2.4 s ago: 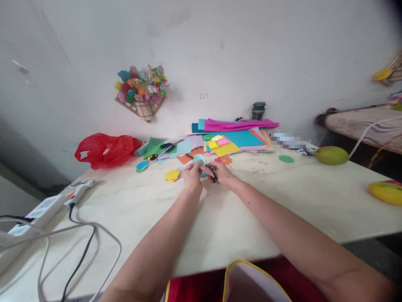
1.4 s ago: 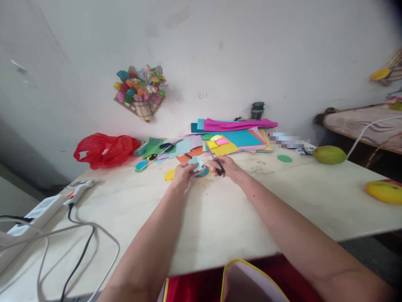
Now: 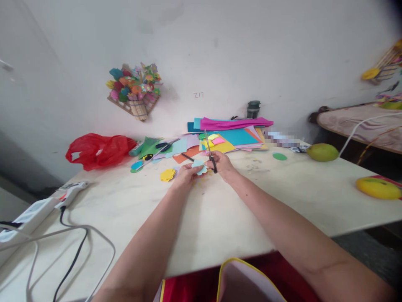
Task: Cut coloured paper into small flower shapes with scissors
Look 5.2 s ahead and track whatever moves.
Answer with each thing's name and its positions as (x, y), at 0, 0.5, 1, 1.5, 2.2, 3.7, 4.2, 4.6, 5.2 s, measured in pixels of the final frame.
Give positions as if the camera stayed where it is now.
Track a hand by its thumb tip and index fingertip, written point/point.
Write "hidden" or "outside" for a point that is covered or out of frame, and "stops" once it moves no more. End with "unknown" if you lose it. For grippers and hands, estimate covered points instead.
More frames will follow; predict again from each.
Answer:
black-handled scissors: (211, 156) (214, 161) (210, 167) (210, 168) (210, 168) (212, 170) (212, 170) stops
light blue paper flower: (200, 167) (195, 163) (194, 164) (193, 164) (194, 165) (193, 168) (193, 169) stops
left hand: (203, 166)/(203, 167) (198, 163)/(196, 164) (197, 165)/(196, 164) (198, 165)/(197, 165) (199, 166)/(197, 165) (197, 170)/(196, 168) (196, 172)/(195, 169) stops
right hand: (204, 163)/(207, 156) (208, 163)/(213, 169) (207, 172)/(213, 177) (207, 174)/(212, 177) (207, 173)/(212, 176) (211, 174)/(212, 177) (212, 175)/(211, 178) (211, 176)/(211, 179) (210, 183)/(209, 179)

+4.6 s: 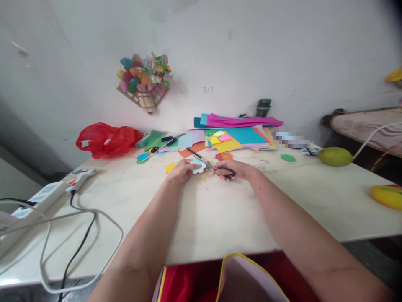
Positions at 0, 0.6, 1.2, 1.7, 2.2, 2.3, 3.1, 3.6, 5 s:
left hand: (201, 169)/(201, 165) (201, 169)/(202, 166) (201, 168)/(203, 165) (201, 168)/(204, 165) (202, 167)/(203, 166) (202, 167)/(203, 165) (202, 166)/(202, 164) (203, 164)/(202, 163) (205, 158)/(203, 157)
right hand: (217, 173)/(216, 175) (215, 179)/(214, 175) (214, 178)/(213, 175) (214, 178)/(213, 175) (213, 175)/(212, 173) (213, 175)/(213, 173) (213, 176)/(214, 171) (215, 172)/(213, 170) (208, 165)/(210, 169)

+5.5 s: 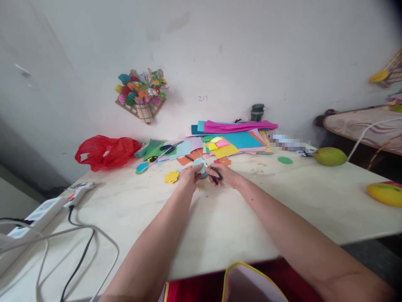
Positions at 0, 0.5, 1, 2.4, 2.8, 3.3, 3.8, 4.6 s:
black-handled scissors: (212, 169) (210, 170) (210, 170) (218, 174) stops
left hand: (203, 164)/(199, 166) (202, 164)/(199, 165) (200, 166)/(199, 164) (206, 169)/(204, 170) stops
right hand: (205, 171)/(209, 175) (202, 171)/(206, 174) (201, 174)/(207, 175) (220, 173)/(219, 171) (211, 169)/(212, 169) (211, 170)/(211, 169) (211, 170)/(209, 167) (210, 172)/(205, 167)

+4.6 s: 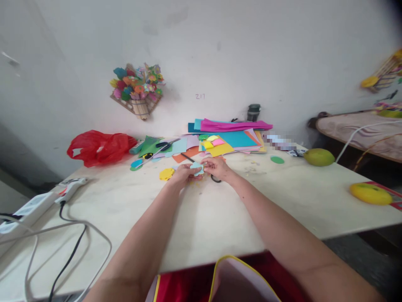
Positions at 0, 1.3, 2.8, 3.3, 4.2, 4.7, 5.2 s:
light blue paper flower: (197, 169) (210, 164) (223, 165) stops
yellow paper flower: hidden (199, 164) (202, 160) (214, 149) (209, 150) (207, 149) (202, 155)
smartphone: (273, 139) (273, 139) (273, 139) (273, 139) (273, 138) (268, 131) (244, 142)
left hand: (202, 170)/(200, 169) (201, 171)/(201, 169) (205, 164)/(204, 165) (217, 152)/(213, 155) (211, 153)/(210, 156) (211, 151)/(208, 155) (206, 158)/(203, 161)
right hand: (204, 170)/(199, 165) (210, 160)/(208, 161) (222, 168)/(219, 164) (249, 146)/(251, 146) (270, 145)/(284, 140) (264, 137)/(279, 132) (242, 149)/(252, 142)

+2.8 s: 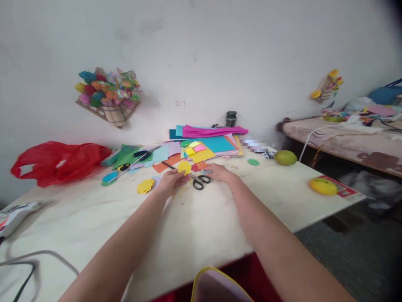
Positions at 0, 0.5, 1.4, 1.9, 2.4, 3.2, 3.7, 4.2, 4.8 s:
yellow paper flower: (184, 168) (196, 157) (191, 158) (189, 157) (183, 163) (182, 164) (184, 170) (178, 177) (173, 175)
smartphone: (251, 143) (251, 143) (249, 142) (245, 136) (224, 147) (223, 146) (228, 151) stops
left hand: (187, 172)/(186, 173) (198, 160)/(195, 162) (193, 160)/(191, 164) (192, 159)/(190, 162) (187, 166)/(185, 170) (184, 167)/(183, 169) (185, 173)/(186, 174) (169, 171)/(177, 174) (174, 176)/(173, 176)
right hand: (205, 174)/(202, 170) (229, 151)/(231, 151) (247, 148)/(259, 143) (242, 141)/(254, 136) (223, 153)/(232, 147) (221, 151)/(229, 146) (188, 158)/(189, 168) (183, 174)/(186, 177) (200, 174)/(200, 172)

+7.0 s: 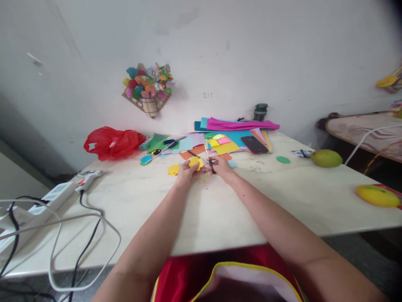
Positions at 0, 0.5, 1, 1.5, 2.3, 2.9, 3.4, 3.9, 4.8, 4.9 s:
right hand: (203, 166)/(206, 162) (204, 170)/(209, 172) (205, 171)/(210, 173) (205, 171)/(209, 174) (206, 170)/(207, 174) stops

